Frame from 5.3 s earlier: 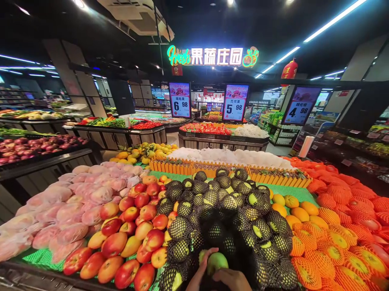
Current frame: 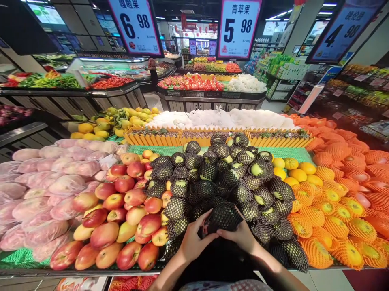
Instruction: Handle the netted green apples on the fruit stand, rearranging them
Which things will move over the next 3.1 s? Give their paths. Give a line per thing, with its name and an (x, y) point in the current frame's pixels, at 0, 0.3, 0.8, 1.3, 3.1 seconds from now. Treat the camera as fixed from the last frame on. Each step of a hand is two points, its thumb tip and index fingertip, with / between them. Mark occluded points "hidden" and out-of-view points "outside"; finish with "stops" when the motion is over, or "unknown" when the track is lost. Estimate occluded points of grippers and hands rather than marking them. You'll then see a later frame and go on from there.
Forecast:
green apple: (224, 218) (219, 152) (201, 143) hidden (216, 137)
black foam net sleeve: (222, 219) (217, 152) (200, 144) hidden (215, 137)
left hand: (216, 232)/(212, 212) (199, 218)/(203, 211) (182, 212)/(186, 209) (181, 207)/(185, 204) (163, 202)/(163, 201)
right hand: (219, 232)/(223, 206) (213, 160)/(222, 145) (200, 147)/(196, 141) unknown

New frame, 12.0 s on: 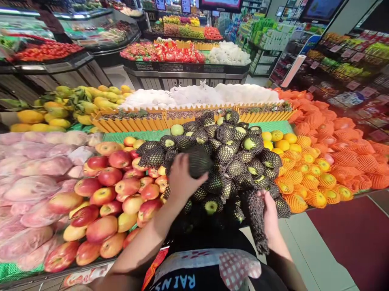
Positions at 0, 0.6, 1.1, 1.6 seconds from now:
green apple in black net: (153, 158) (153, 158) (155, 159) (193, 197)
black foam net sleeve: (267, 214) (271, 223) (265, 221) (261, 220)
left hand: (205, 171)/(190, 154) (178, 156)/(177, 148) (165, 166)/(155, 151) (194, 213)/(196, 183)

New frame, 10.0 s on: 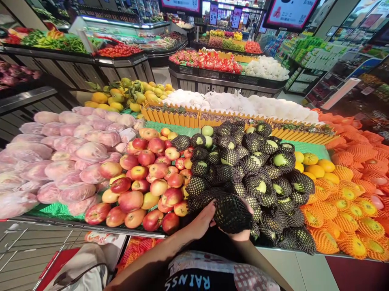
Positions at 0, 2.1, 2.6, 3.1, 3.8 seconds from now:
black foam net sleeve: (231, 213) hidden hidden hidden (224, 184)
green apple: (232, 213) hidden hidden hidden (224, 184)
green apple in black net: hidden (220, 124) (214, 134) stops
green apple in black net: hidden (240, 169) (233, 166) (226, 163) (226, 163)
left hand: (214, 206)/(224, 202) (226, 133)/(220, 116) (227, 173)/(240, 157) (208, 164)/(211, 154) (204, 176)/(204, 163)

